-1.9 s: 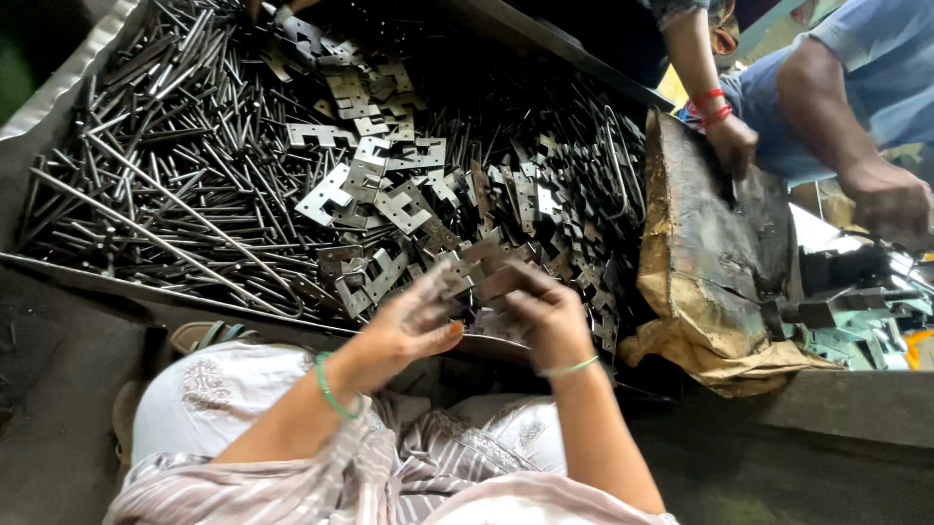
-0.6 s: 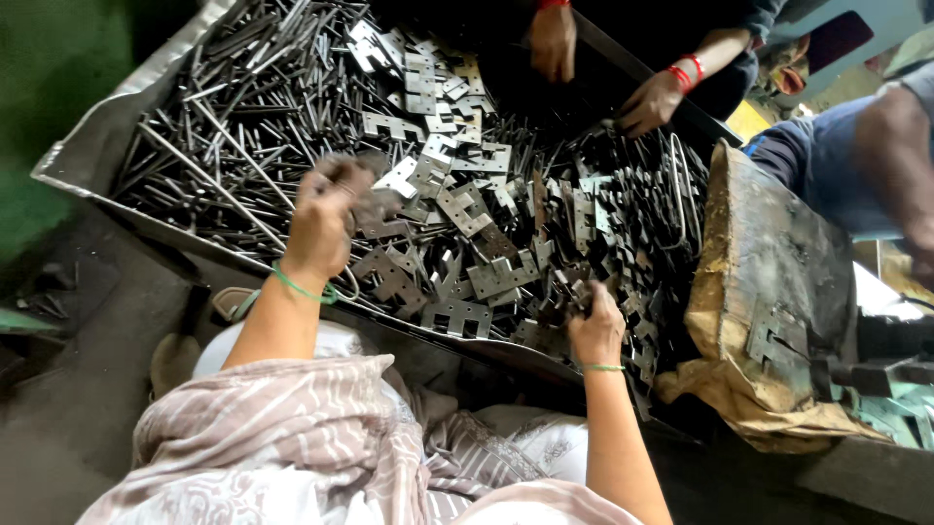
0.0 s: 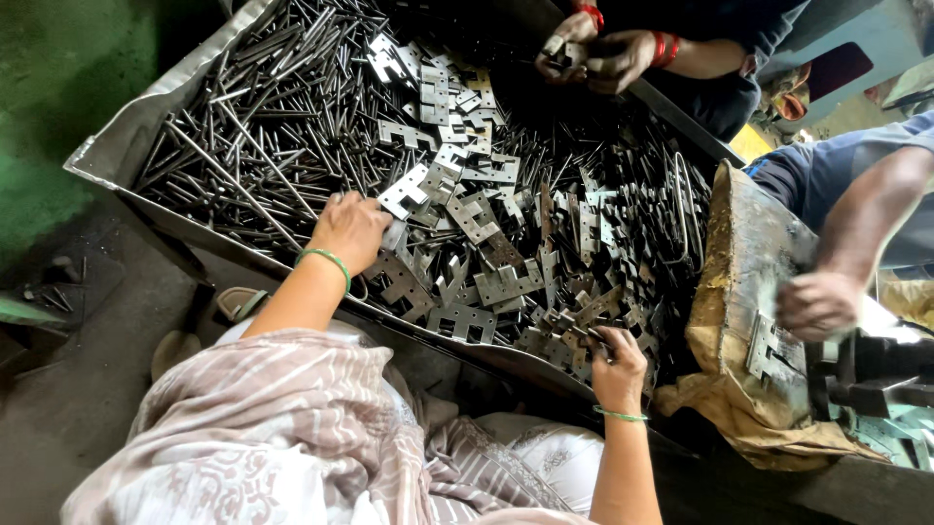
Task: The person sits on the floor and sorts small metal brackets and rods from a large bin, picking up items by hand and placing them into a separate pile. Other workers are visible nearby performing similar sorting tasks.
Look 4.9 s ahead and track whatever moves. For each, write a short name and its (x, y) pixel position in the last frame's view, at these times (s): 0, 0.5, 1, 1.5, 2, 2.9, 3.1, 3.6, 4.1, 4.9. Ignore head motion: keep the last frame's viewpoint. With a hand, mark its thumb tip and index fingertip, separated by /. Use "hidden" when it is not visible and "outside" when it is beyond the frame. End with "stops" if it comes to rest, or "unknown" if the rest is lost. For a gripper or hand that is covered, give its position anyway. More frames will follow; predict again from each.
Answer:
steel hinge leaf: (388, 233) (354, 182) (454, 272) (691, 294) (774, 359) hidden hidden hidden hidden hidden
dark steel hinge leaf: (582, 334) (607, 336) (540, 284) (680, 321) (799, 374) hidden hidden hidden hidden hidden
steel hinge leaf: hidden hidden hidden hidden hidden (386, 223) (358, 193) (464, 290) (652, 310) (775, 356)
dark steel hinge leaf: hidden hidden hidden hidden hidden (625, 326) (682, 309) (490, 301) (651, 333) (799, 367)
left hand: (370, 227)/(383, 223) (393, 193)/(383, 191) (466, 261)/(487, 255) (442, 264)/(407, 223) (468, 282)/(476, 275) (362, 224)/(363, 224) (360, 206)/(366, 200) (440, 275)/(486, 278) (459, 324)/(472, 284) (431, 258)/(438, 249)
right hand: (595, 339)/(599, 327) (643, 332)/(642, 327) (532, 314)/(553, 268) (693, 328)/(699, 308) (672, 335)/(667, 306) (626, 332)/(631, 323) (659, 329)/(673, 313) (478, 332)/(490, 288) (654, 349)/(659, 323) (558, 363)/(554, 311)

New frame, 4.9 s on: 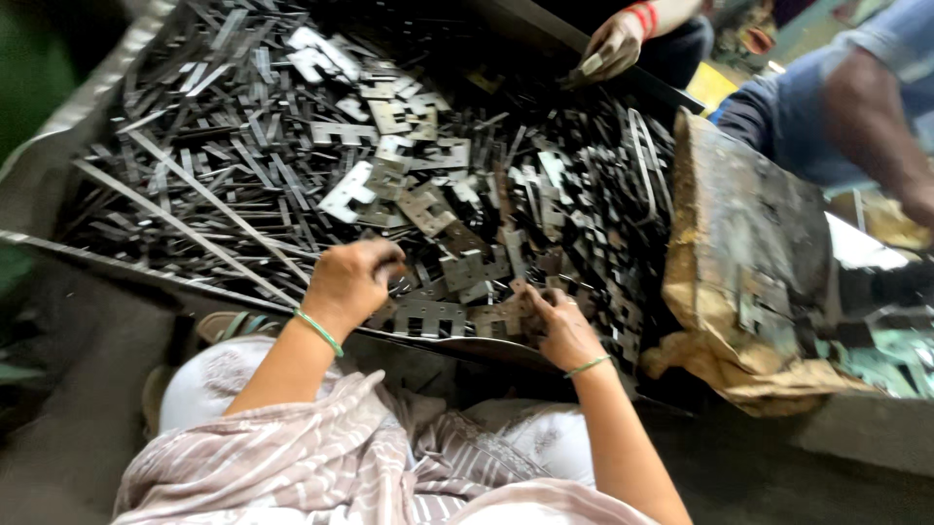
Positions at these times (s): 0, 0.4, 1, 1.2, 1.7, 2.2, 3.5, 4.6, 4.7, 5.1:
steel hinge leaf: (388, 268) (192, 187) (276, 202) (386, 278) (601, 268) (751, 306) hidden hidden hidden hidden
dark steel hinge leaf: hidden (557, 299) (609, 300) (539, 279) (598, 293) (769, 315) hidden hidden hidden hidden
steel hinge leaf: hidden hidden hidden hidden hidden hidden (357, 228) (764, 281) (749, 298) (739, 299)
dark steel hinge leaf: hidden hidden hidden hidden hidden hidden (599, 306) (769, 274) (761, 302) (764, 309)
left hand: (385, 258)/(391, 248) (265, 213)/(269, 171) (305, 197)/(320, 196) (401, 270)/(417, 247) (417, 292)/(395, 256) (399, 275)/(404, 261) (350, 236)/(341, 224) (383, 293)/(375, 271) (379, 283)/(379, 272) (376, 233)/(382, 221)
right hand: (539, 339)/(526, 287) (568, 310)/(563, 289) (625, 288)/(621, 274) (535, 302)/(553, 257) (613, 308)/(618, 284) (681, 291)/(699, 262) (605, 328)/(612, 305) (748, 305)/(776, 275) (744, 311)/(766, 275) (574, 320)/(550, 276)

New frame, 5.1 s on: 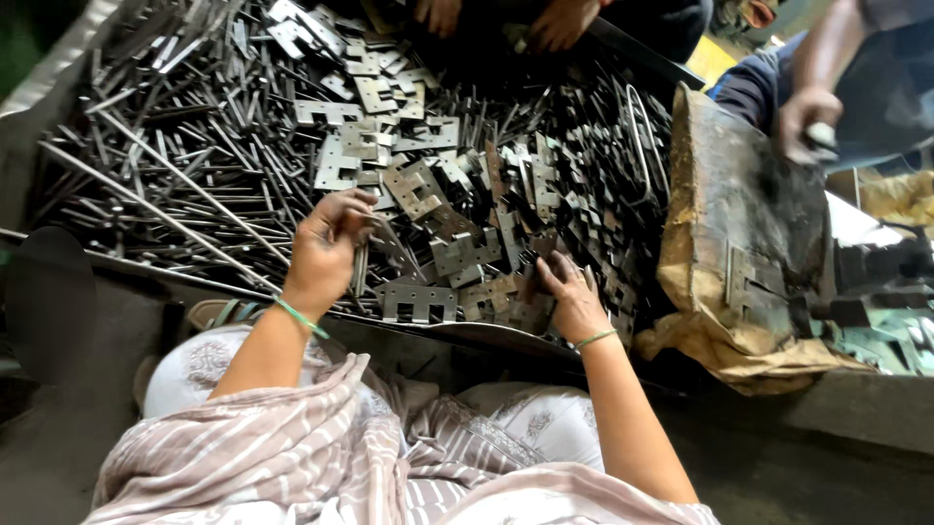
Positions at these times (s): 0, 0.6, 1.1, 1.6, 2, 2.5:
shiny steel hinge leaf: (368, 245) (361, 240) (351, 238) (558, 256) (732, 268) (733, 281)
dark steel hinge leaf: (543, 262) (564, 302) (528, 272) (558, 287) (747, 273) (760, 298)
steel hinge leaf: hidden hidden hidden hidden (410, 189) (370, 232)
left hand: (363, 217)/(369, 204) (345, 239)/(345, 236) (378, 224)/(391, 224) (478, 256)/(457, 224) (415, 216)/(406, 207) (389, 232)/(390, 226)
right hand: (569, 302)/(544, 258) (572, 297)/(578, 282) (540, 298)/(539, 271) (576, 291)/(572, 264) (729, 271)/(736, 251) (546, 287)/(535, 227)

